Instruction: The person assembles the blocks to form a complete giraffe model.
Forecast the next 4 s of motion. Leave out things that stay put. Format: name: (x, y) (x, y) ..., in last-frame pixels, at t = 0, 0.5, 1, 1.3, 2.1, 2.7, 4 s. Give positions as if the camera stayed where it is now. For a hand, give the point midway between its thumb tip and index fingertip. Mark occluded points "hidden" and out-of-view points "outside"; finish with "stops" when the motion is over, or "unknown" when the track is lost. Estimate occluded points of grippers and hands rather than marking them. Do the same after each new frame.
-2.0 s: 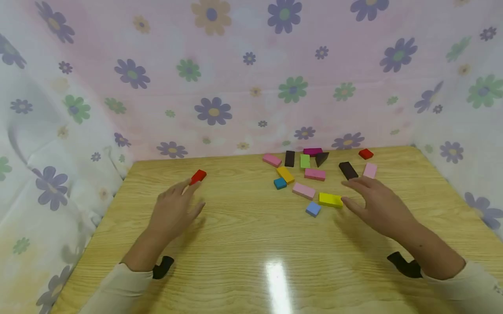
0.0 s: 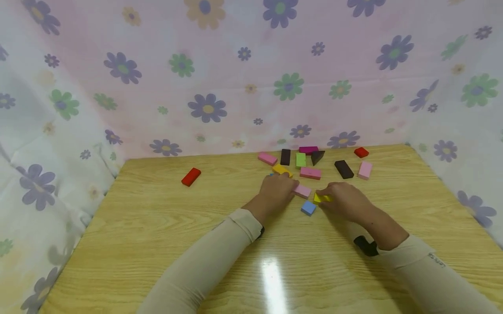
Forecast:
light pink rectangular block: (301, 191) (298, 191) (276, 195) (263, 210) (241, 241) stops
yellow rectangular block: (321, 199) (321, 199) (321, 199) (321, 198) (322, 199) (322, 200) (266, 215)
left hand: (301, 191) (295, 190) (275, 201) (263, 213) (241, 245) stops
right hand: (325, 201) (324, 201) (324, 200) (324, 201) (326, 200) (326, 201) (271, 217)

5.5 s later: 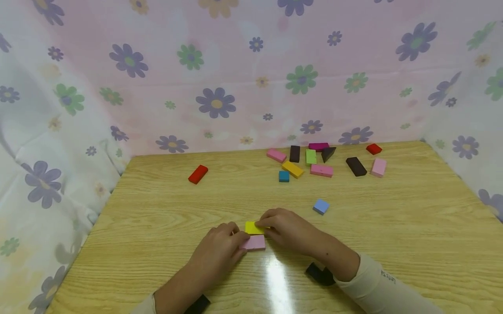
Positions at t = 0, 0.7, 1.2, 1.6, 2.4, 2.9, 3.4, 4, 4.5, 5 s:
right hand: (264, 230) (260, 240) (260, 240) (260, 239) (260, 239) (261, 233) (296, 177) (295, 171) (295, 171) (299, 165)

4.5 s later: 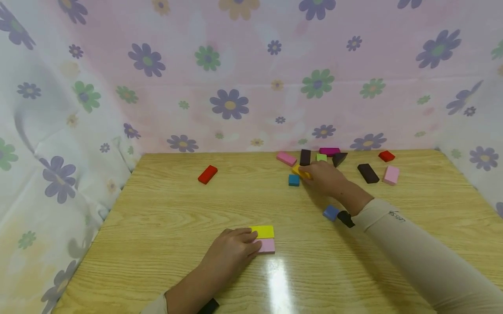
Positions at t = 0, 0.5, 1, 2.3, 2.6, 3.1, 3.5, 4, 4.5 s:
orange rectangular block: (302, 173) (306, 166) (304, 179) (288, 240) stops
right hand: (305, 175) (310, 170) (310, 184) (294, 244) (295, 247) (293, 248) (293, 248) (293, 249) (323, 190)

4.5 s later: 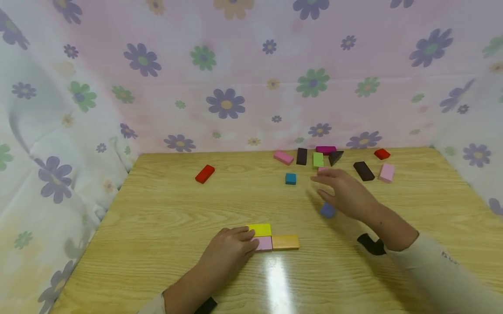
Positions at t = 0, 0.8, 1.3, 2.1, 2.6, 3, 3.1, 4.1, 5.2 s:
bright pink rectangular block: (325, 171) (328, 173) (328, 174) (306, 193) (284, 219) (283, 225) stops
right hand: (320, 187) (331, 178) (330, 176) (312, 197) (293, 225) (292, 229) (291, 229) (288, 233) (358, 172)

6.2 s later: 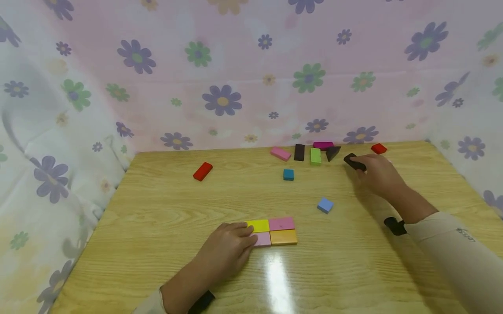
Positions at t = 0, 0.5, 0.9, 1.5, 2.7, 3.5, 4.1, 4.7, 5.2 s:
dark brown rectangular block: (354, 162) (316, 198) (289, 249) (268, 267) (254, 263) stops
right hand: (359, 166) (323, 207) (294, 257) (272, 276) (258, 269) (257, 266) (325, 191) (377, 165) (386, 166)

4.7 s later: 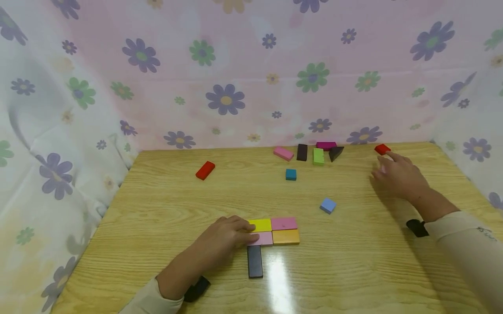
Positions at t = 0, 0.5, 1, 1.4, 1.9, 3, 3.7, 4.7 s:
light pink rectangular block: (384, 167) (384, 168) (383, 169) (366, 171) (337, 192) (299, 260) (298, 266) (299, 258)
right hand: (381, 166) (390, 167) (388, 168) (370, 173) (339, 193) (297, 266) (299, 271) (306, 248)

